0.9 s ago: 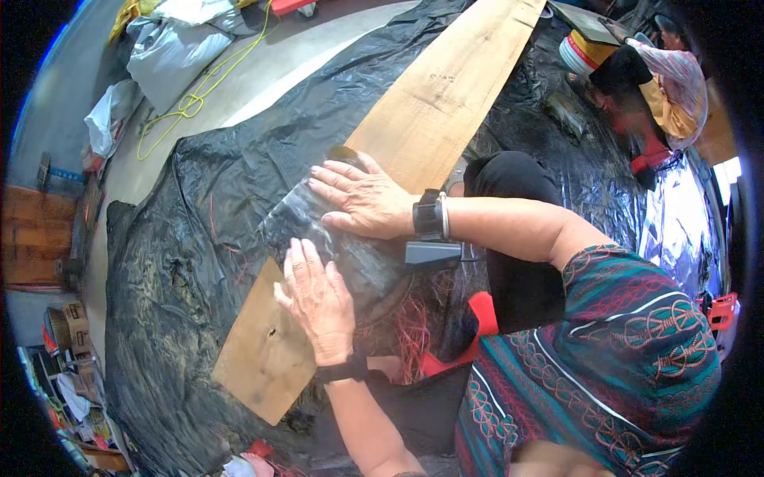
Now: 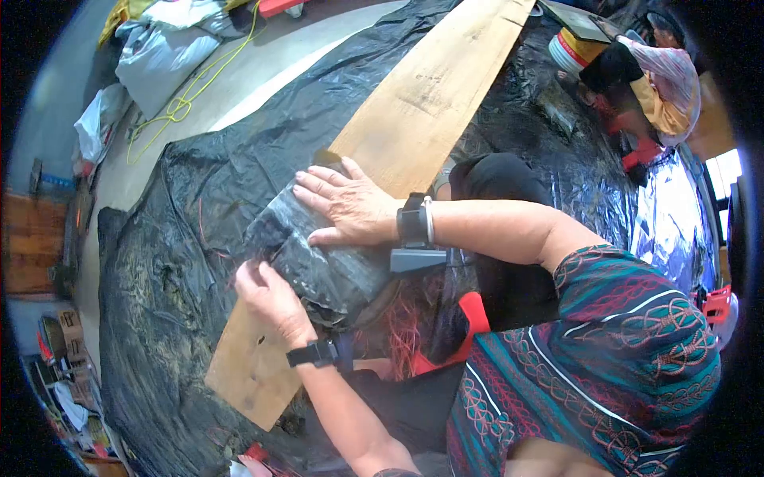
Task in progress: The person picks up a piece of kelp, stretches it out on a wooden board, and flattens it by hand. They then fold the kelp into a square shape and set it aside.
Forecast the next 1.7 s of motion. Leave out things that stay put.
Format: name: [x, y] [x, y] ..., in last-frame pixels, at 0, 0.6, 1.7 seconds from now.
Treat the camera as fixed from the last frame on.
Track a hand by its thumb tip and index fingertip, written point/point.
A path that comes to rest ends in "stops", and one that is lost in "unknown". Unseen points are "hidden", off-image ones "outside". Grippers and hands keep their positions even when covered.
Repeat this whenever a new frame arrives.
dark glossy kelp sheet: [320, 256] [318, 239] [310, 275]
left hand: [262, 263]/[252, 259] [363, 260]/[316, 236] [346, 322]/[343, 319]
right hand: [313, 243]/[301, 188] [298, 202]/[290, 173] [297, 259]/[278, 223]

